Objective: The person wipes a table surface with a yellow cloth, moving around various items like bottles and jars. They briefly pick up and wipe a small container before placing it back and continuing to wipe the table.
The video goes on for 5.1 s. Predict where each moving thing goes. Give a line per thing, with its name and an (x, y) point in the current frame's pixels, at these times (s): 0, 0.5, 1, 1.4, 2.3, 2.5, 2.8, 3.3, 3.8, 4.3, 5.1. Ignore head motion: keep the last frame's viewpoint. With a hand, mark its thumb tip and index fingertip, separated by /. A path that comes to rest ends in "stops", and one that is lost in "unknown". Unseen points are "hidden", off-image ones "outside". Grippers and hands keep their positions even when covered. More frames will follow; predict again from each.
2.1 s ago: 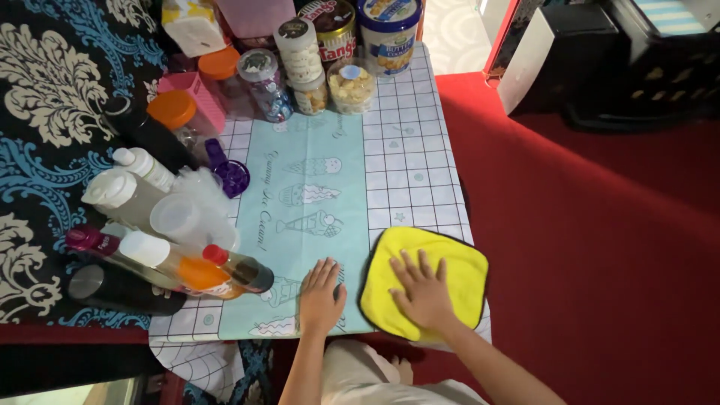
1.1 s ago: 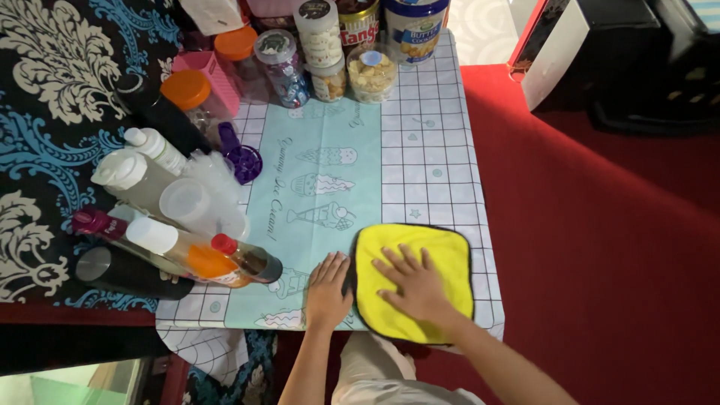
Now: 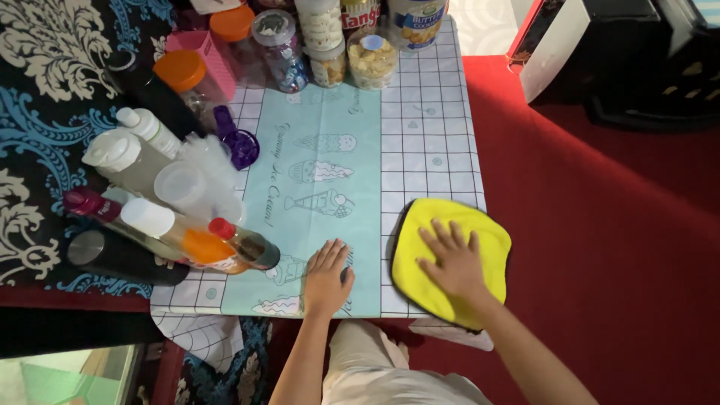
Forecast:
yellow cloth with black trim: (451, 261) (406, 255) (450, 259) (419, 252) (435, 264) (440, 275) (450, 266) (458, 282) (452, 235) (443, 254) (434, 159)
left hand: (350, 267)/(348, 248) (347, 270)/(344, 253) (348, 266)/(347, 249) (346, 266)/(345, 247) (346, 266)/(345, 247) (346, 267)/(345, 248) (346, 268)/(346, 248) (351, 268)/(350, 246) (350, 267)/(348, 247) (350, 264)/(349, 243) (380, 246)/(366, 221)
right hand: (417, 262)/(418, 230) (366, 261)/(365, 229) (418, 259)/(419, 227) (380, 257)/(379, 225) (396, 272)/(396, 239) (402, 282)/(401, 251) (424, 259)/(434, 231) (440, 283)/(446, 251) (427, 220)/(434, 195) (415, 251)/(422, 224) (409, 153)/(415, 133)

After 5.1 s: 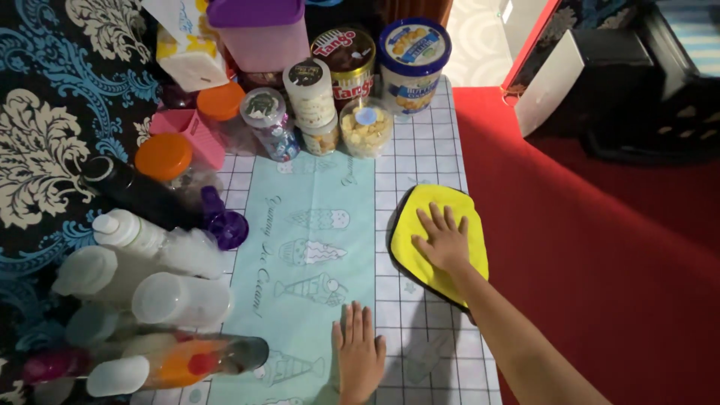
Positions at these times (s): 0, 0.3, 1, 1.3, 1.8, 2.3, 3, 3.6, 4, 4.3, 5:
yellow cloth with black trim: (440, 243) (439, 247) (430, 225) (429, 226) (429, 276) (406, 246) (443, 262) (381, 337) (430, 275) (410, 251) (402, 217)
left hand: (384, 337)/(368, 309) (383, 336)/(368, 307) (383, 332)/(367, 303) (383, 332)/(368, 303) (383, 331)/(370, 302) (374, 330)/(363, 307) (326, 327)/(314, 308) (325, 329)/(313, 305) (326, 324)/(313, 305) (325, 325)/(314, 306) (318, 331)/(307, 310)
right hand: (414, 237)/(419, 211) (414, 239)/(420, 214) (400, 220)/(404, 195) (398, 220)/(404, 195) (394, 282)/(389, 253) (369, 251)/(369, 223) (413, 265)/(408, 236) (350, 364)/(333, 333) (400, 287)/(389, 259) (371, 248)/(374, 221) (368, 212)/(374, 188)

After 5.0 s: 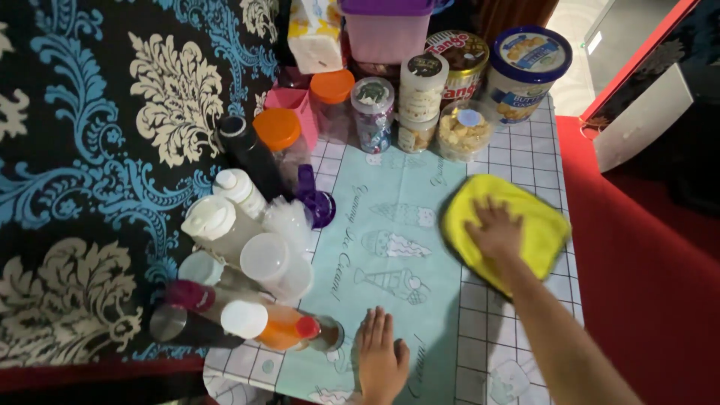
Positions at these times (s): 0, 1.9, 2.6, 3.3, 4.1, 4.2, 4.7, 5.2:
yellow cloth with black trim: (505, 233) (517, 246) (544, 207) (531, 220) (527, 227) (518, 242) (450, 249) (479, 252)
clear tub of yellow cookies with blue sticker: (465, 127) (465, 127) (462, 133) (421, 203) (398, 247) (402, 242) (426, 225) (448, 223)
left hand: (401, 339)/(390, 314) (423, 314)/(405, 297) (485, 160)/(461, 127) (439, 229)/(415, 204) (415, 279)/(389, 250) (420, 273)/(395, 245) (438, 254)/(417, 229) (459, 256)/(436, 225)
right hand: (467, 222)/(475, 197) (478, 243)/(482, 217) (524, 198)/(529, 177) (497, 209)/(502, 188) (498, 213)/(498, 194) (484, 236)/(481, 213) (463, 199)/(439, 191) (507, 219)/(476, 217)

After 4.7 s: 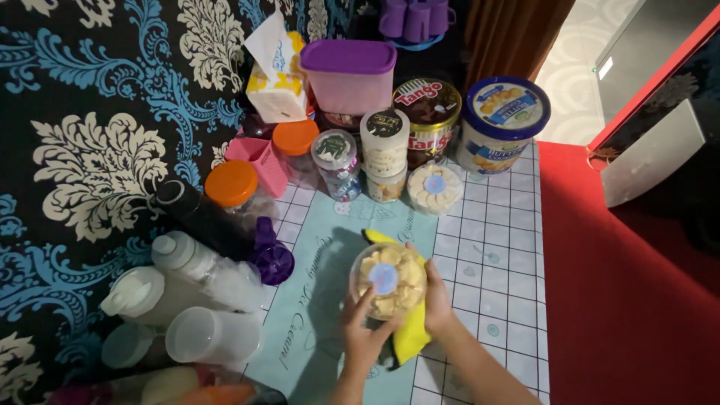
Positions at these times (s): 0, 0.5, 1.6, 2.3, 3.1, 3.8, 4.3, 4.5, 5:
yellow cloth with black trim: (411, 309) (443, 314) (457, 395) outside outside (524, 323) (513, 317) stops
clear tub of yellow cookies with blue sticker: (387, 281) (406, 285) outside outside (445, 384) (444, 195) (437, 182) stops
left hand: (397, 315)/(374, 287) (414, 324)/(391, 287) outside/(392, 393) outside (418, 399)/(398, 353) (435, 201)/(416, 200) (429, 189)/(404, 191) (427, 187)/(408, 189) (429, 137)/(373, 135)
right hand: (427, 256)/(406, 243) (475, 280)/(442, 275) (492, 385)/(461, 374) outside (501, 404)/(482, 382) (507, 338)/(497, 309) (495, 341)/(485, 312) stops

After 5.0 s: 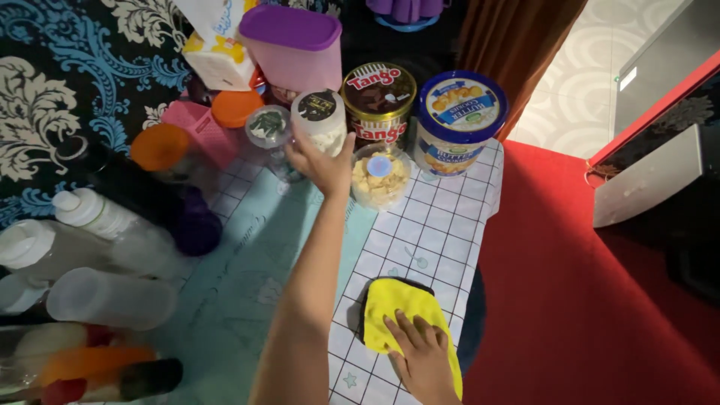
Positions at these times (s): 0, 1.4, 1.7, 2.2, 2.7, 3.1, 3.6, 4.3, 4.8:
yellow cloth with black trim: (409, 328) (368, 373) (335, 379) outside outside outside outside (410, 361) (386, 334)
jar of white cookies with black label: (319, 121) (282, 290) (297, 330) (271, 344) (276, 400) (317, 393) (300, 371) (311, 244) (324, 146)
left hand: (351, 132)/(294, 122) (222, 296)/(266, 268) (256, 330)/(267, 305) (236, 369)/(259, 333) outside/(240, 343) outside/(256, 349) outside/(249, 354) (327, 276)/(282, 245) (343, 159)/(306, 140)
right hand: (389, 349)/(387, 319) (404, 385)/(375, 349) (319, 404)/(318, 360) outside outside/(300, 402) outside/(328, 373) (339, 373)/(312, 356) (376, 349)/(391, 361) (354, 347)/(361, 318)

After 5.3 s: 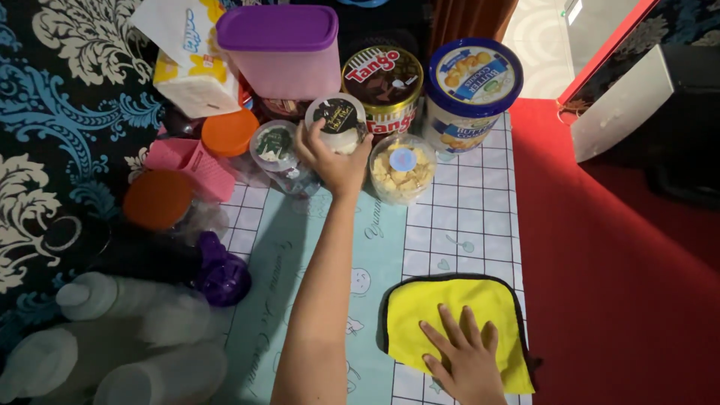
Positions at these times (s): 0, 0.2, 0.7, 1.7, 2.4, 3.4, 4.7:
yellow cloth with black trim: (456, 331) (454, 331) (454, 330) (448, 389) outside outside outside
left hand: (366, 134)/(323, 122) (366, 136)/(314, 118) (355, 176)/(326, 158) (412, 388)/(422, 372) (374, 404)/(383, 377) outside outside
right hand: (426, 356)/(422, 323) (425, 354)/(422, 321) (426, 353)/(421, 319) (438, 365)/(429, 359) outside/(476, 388) outside outside

